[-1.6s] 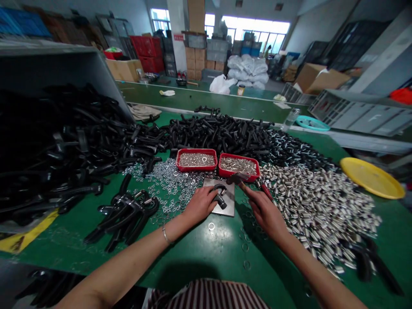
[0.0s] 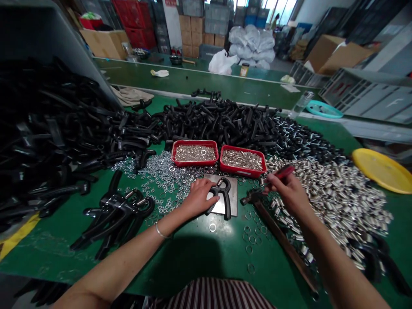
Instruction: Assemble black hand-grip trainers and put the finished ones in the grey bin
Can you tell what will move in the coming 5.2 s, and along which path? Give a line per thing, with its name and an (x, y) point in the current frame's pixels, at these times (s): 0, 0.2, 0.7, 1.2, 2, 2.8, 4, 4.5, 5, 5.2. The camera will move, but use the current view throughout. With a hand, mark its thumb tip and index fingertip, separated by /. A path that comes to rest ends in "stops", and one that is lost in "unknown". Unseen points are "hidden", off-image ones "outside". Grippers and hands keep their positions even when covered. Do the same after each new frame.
wooden-handled claw hammer: (275, 229) (275, 229) (275, 229) (275, 229) (275, 229) (275, 229) (275, 229) (275, 229) (273, 221) (294, 206)
red-handled screwdriver: (279, 176) (240, 173) (236, 175) (230, 180) (244, 177) (238, 174) (238, 174) (273, 174) (278, 188) (278, 188)
left hand: (218, 196)/(218, 185) (218, 197)/(218, 185) (218, 197)/(217, 185) (218, 199)/(217, 185) (218, 200)/(216, 185) (217, 199)/(217, 186) (217, 199)/(218, 185) (217, 199)/(217, 186) (220, 198)/(220, 184) (244, 202)/(243, 203)
right hand: (269, 175)/(269, 177) (235, 173)/(236, 174) (230, 175)/(232, 176) (220, 182)/(225, 181) (236, 177)/(236, 178) (232, 175)/(232, 177) (234, 175)/(234, 175) (262, 181)/(265, 183) (268, 213)/(263, 202) (291, 204)/(288, 194)

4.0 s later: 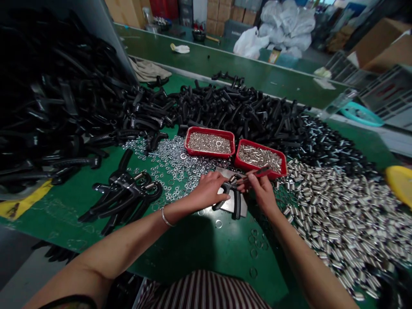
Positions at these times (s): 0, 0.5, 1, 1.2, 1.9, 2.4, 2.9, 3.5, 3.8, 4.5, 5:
black hand-grip trainer: (232, 189) (233, 189) (238, 193) (237, 193) (237, 193) (237, 193) (237, 193) (237, 193) (238, 196) (227, 188) (228, 188)
wooden-handled claw hammer: (294, 233) (294, 233) (291, 232) (315, 219) (319, 230) stops
red-handled screwdriver: (255, 173) (294, 180) (295, 195) stops
left hand: (229, 196)/(231, 182) (229, 196)/(230, 182) (232, 196)/(234, 181) (258, 205)/(256, 205) (261, 204)/(259, 202) (259, 193)/(260, 193) (256, 198)/(254, 197) (257, 200)/(256, 199) (242, 184)/(239, 182) (231, 195)/(227, 182) (229, 194)/(226, 183)
right hand: (253, 174)/(251, 174) (283, 186)/(285, 188) (283, 221)/(279, 209) (311, 216)/(308, 204) (271, 227)/(267, 229) (280, 231)/(277, 231) (276, 236)/(275, 236) (279, 231)/(277, 233) (275, 223)/(273, 223) (235, 186)/(233, 187) (235, 185)/(235, 186)

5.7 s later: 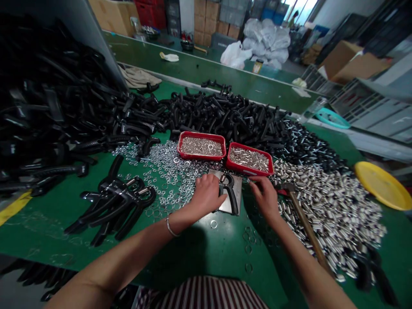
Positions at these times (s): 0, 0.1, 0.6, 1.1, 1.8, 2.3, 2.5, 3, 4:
left hand: (225, 194)/(219, 184) (223, 191)/(219, 184) (227, 187)/(225, 185) (241, 230)/(240, 228) (224, 250)/(224, 249) (226, 184)/(223, 185) (226, 186)/(222, 186) (226, 191)/(225, 189) (223, 198)/(228, 190)
right hand: (250, 183)/(248, 181) (253, 188)/(251, 188) (244, 191)/(243, 194) (243, 226)/(240, 222) (255, 250)/(251, 246) (263, 224)/(262, 227) (268, 222)/(265, 221) (274, 223)/(269, 221) (231, 175)/(231, 178)

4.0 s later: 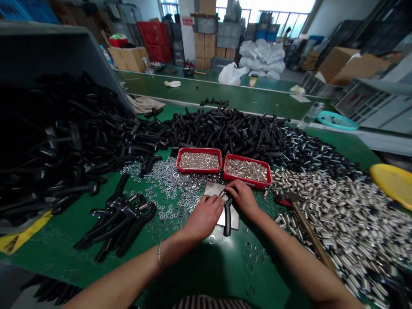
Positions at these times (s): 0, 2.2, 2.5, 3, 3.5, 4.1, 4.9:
wooden-handled claw hammer: (309, 231) (267, 210) (256, 204) (245, 193) (250, 203) (245, 210) (274, 233)
right hand: (227, 187)/(227, 190) (276, 216)/(267, 215) (257, 206)/(256, 213) (241, 197)/(242, 205) (249, 209)/(251, 219) (245, 214)/(248, 224) (262, 222)/(264, 229)

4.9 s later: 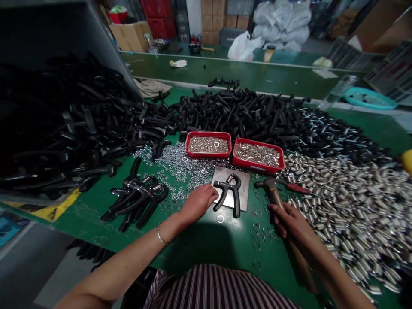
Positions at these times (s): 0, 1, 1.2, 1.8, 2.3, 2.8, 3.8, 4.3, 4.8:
black hand-grip trainer: (229, 189) (237, 189) (236, 190) (232, 192) (232, 191) (236, 188) (216, 188) (223, 189) (226, 192)
wooden-handled claw hammer: (283, 215) (280, 216) (280, 217) (249, 193) (250, 193) (289, 206) (317, 213) stops
left hand: (218, 196)/(216, 198) (234, 190)/(236, 185) (230, 190)/(235, 184) (227, 195)/(224, 184) (228, 195)/(223, 184) (231, 202)/(228, 200) (226, 230)/(229, 229) (200, 197)/(205, 204) (202, 198)/(207, 205)
right hand: (272, 205)/(274, 211) (276, 204)/(276, 211) (279, 205)/(276, 208) (251, 195)/(254, 202) (250, 194)/(254, 201) (280, 197)/(277, 196) (229, 201)/(234, 204) (249, 201)/(241, 211) (250, 209)/(246, 214)

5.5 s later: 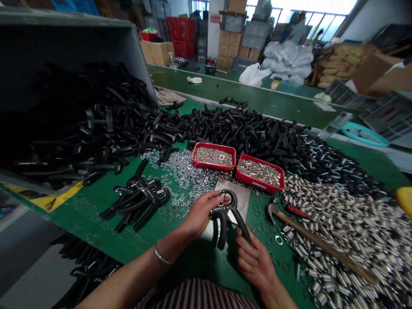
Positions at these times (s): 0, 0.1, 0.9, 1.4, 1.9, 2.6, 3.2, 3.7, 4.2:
black hand-grip trainer: (227, 212) (228, 212) (235, 222) (243, 224) (247, 226) (248, 230) (253, 235) (259, 227) (248, 220)
red-handled screwdriver: (298, 211) (298, 211) (298, 211) (296, 210) (297, 217) (283, 218) (283, 221) (279, 223) (268, 226)
left hand: (224, 196)/(225, 193) (226, 197)/(225, 193) (238, 207)/(236, 201) (248, 210)/(243, 206) (253, 211)/(248, 205) (251, 216)/(248, 207) (251, 210)/(255, 214) (248, 227)/(252, 230) (251, 224)/(253, 228)
right hand: (248, 230)/(241, 234) (248, 230)/(240, 235) (252, 228)/(246, 220) (304, 216)/(304, 214) (288, 215)/(287, 211) (273, 218)/(270, 213) (269, 219)/(267, 215) (270, 221)/(269, 217) (260, 226)/(258, 217)

